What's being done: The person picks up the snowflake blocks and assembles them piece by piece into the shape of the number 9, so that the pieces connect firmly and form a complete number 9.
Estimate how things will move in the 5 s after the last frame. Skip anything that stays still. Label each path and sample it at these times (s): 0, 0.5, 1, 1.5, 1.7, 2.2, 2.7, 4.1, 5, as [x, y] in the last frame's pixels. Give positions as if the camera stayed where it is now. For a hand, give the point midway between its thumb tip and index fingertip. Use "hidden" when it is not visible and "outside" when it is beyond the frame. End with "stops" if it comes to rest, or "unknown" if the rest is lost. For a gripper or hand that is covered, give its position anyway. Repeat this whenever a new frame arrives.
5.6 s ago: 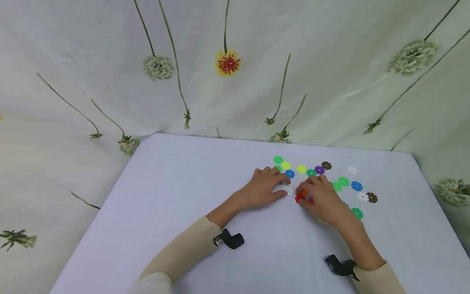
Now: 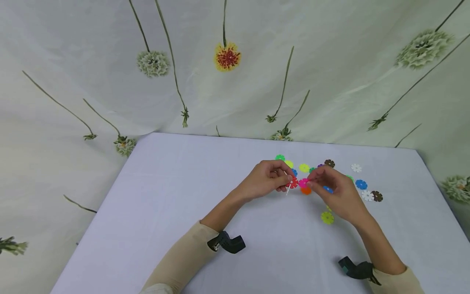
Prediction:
white snowflake block: [289, 188] [288, 190] [283, 193] [284, 193] [284, 190] [284, 191] [277, 185] [279, 185] [281, 185]
red snowflake block: [293, 183] [293, 185] [290, 188] [290, 187] [289, 184] [289, 185] [283, 179] stops
pink snowflake block: [304, 184] [300, 182] [297, 185] [298, 182] [297, 180] [297, 180] [292, 176] stops
orange snowflake block: [306, 191] [306, 191] [306, 191] [306, 191] [306, 191] [305, 190] [304, 176] [300, 173] [300, 171]
right hand: [299, 183] [297, 182] [293, 186] [293, 181] [296, 181] [296, 190] [297, 173] [290, 170] [294, 167]

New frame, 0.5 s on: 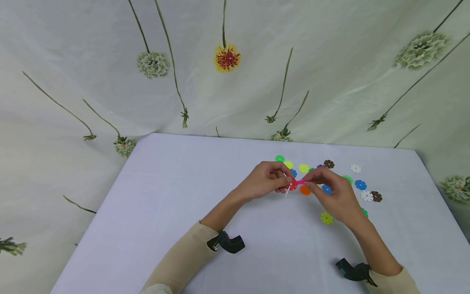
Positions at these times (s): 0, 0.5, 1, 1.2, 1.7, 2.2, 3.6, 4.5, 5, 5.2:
white snowflake block: [288, 190] [282, 193] [284, 193] [283, 190] [283, 191] [277, 185] [278, 186] [281, 186] [290, 192] [289, 191]
red snowflake block: [292, 185] [290, 188] [289, 187] [288, 184] [289, 185] [283, 179] [284, 180] [286, 180] [290, 186] [289, 185]
pink snowflake block: [300, 182] [296, 185] [298, 182] [296, 180] [296, 180] [291, 176] [290, 177] [292, 176] [296, 178] [296, 175]
orange snowflake block: [305, 190] [305, 190] [305, 190] [305, 190] [305, 190] [303, 176] [299, 173] [299, 171] [304, 170] [303, 168]
right hand: [296, 183] [293, 186] [293, 181] [296, 181] [296, 191] [297, 173] [290, 170] [293, 168] stops

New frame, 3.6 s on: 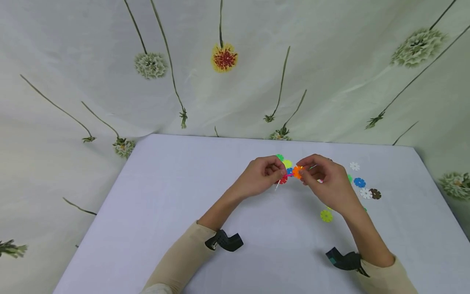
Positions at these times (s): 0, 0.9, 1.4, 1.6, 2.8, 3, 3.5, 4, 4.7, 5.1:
white snowflake block: [278, 185] [280, 185] [289, 190] [288, 189] [283, 188] [286, 188] [281, 198] [271, 198] [266, 201] [265, 199]
red snowflake block: [283, 179] [285, 179] [289, 185] [288, 184] [288, 180] [289, 180] [279, 189] [269, 188] [264, 192] [263, 190]
pink snowflake block: [289, 176] [291, 175] [294, 177] [294, 174] [291, 175] [292, 172] [284, 181] [273, 180] [266, 183] [266, 182]
orange snowflake block: [297, 172] [298, 170] [302, 168] [302, 167] [300, 170] [299, 168] [290, 175] [278, 173] [270, 176] [270, 174]
blue snowflake block: [289, 171] [289, 171] [289, 171] [289, 171] [289, 171] [289, 171] [289, 171] [289, 171] [286, 170] [280, 170]
left hand: [276, 174] [277, 173] [284, 178] [282, 177] [281, 173] [280, 172] [278, 171] [267, 171] [259, 174] [258, 173]
right hand: [288, 169] [292, 166] [292, 166] [294, 163] [291, 165] [291, 162] [284, 166] [282, 170] [281, 169] [276, 170]

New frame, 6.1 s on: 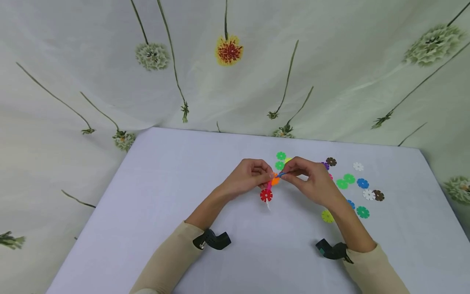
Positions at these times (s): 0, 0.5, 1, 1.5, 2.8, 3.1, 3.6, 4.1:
white snowflake block: [267, 205] [266, 199] [267, 202] [269, 201] [272, 204] [275, 206] [282, 209] [282, 214]
red snowflake block: [266, 195] [263, 190] [265, 193] [265, 192] [269, 195] [271, 197] [275, 202] [273, 209]
pink snowflake block: [269, 187] [266, 181] [268, 184] [268, 183] [271, 186] [273, 188] [275, 192] [270, 199]
orange snowflake block: [275, 180] [272, 174] [274, 177] [273, 176] [275, 179] [277, 180] [274, 185] [267, 191]
blue snowflake block: [281, 175] [279, 169] [282, 173] [281, 171] [281, 173] [283, 175] [279, 177] [268, 183]
yellow snowflake block: [306, 168] [306, 168] [303, 170] [296, 168] [288, 168] [290, 169] [284, 169] [274, 174]
right hand: [274, 176] [298, 170] [295, 171] [288, 164] [281, 165] [281, 167] [276, 166] [271, 168]

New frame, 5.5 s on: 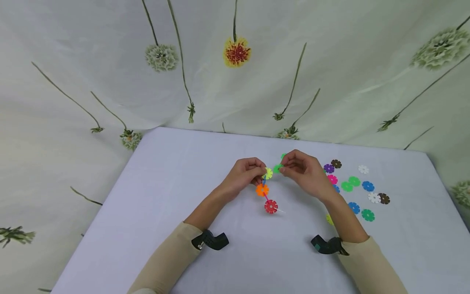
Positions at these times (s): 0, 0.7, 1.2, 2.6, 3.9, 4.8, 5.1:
white snowflake block: [280, 212] [274, 214] [281, 212] [284, 216] [299, 222] [294, 225] [294, 224]
red snowflake block: [271, 207] [268, 211] [271, 207] [275, 211] [290, 221] [284, 224] [283, 224]
pink snowflake block: [266, 198] [264, 202] [267, 199] [271, 203] [282, 216] [275, 218] [275, 218]
orange snowflake block: [262, 190] [262, 194] [262, 191] [266, 194] [274, 211] [267, 212] [267, 212]
blue snowflake block: [264, 182] [264, 186] [264, 182] [269, 186] [272, 201] [265, 202] [265, 202]
yellow snowflake block: [268, 174] [270, 179] [268, 174] [272, 178] [269, 192] [262, 192] [262, 192]
light green snowflake block: [278, 169] [274, 174] [275, 169] [279, 172] [273, 184] [266, 185] [266, 184]
yellow snowflake block: hidden hidden hidden [288, 167] [277, 175] [271, 176] [272, 175]
right hand: [272, 167] [269, 173] [275, 165] [281, 164] [271, 169] [277, 156] [277, 156]

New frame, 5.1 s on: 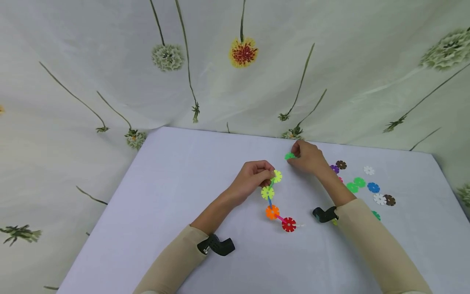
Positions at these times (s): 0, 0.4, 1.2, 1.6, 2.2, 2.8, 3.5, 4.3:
white snowflake block: [300, 225] [300, 225] [303, 224] [307, 222] [309, 223] [307, 224] stops
red snowflake block: [289, 225] [290, 224] [292, 224] [297, 223] [299, 224] stops
pink snowflake block: [281, 219] [282, 218] [283, 218] [288, 219] [290, 219] stops
orange snowflake block: [272, 212] [273, 212] [275, 213] [279, 214] stops
light green snowflake block: [289, 156] [292, 161] [286, 173] [285, 175] [288, 176] stops
yellow snowflake block: hidden hidden hidden hidden hidden [323, 179] [322, 179] [297, 176]
right hand: [282, 156] [285, 160] [279, 173] [278, 175] [281, 177] [314, 177] [312, 177] [290, 172]

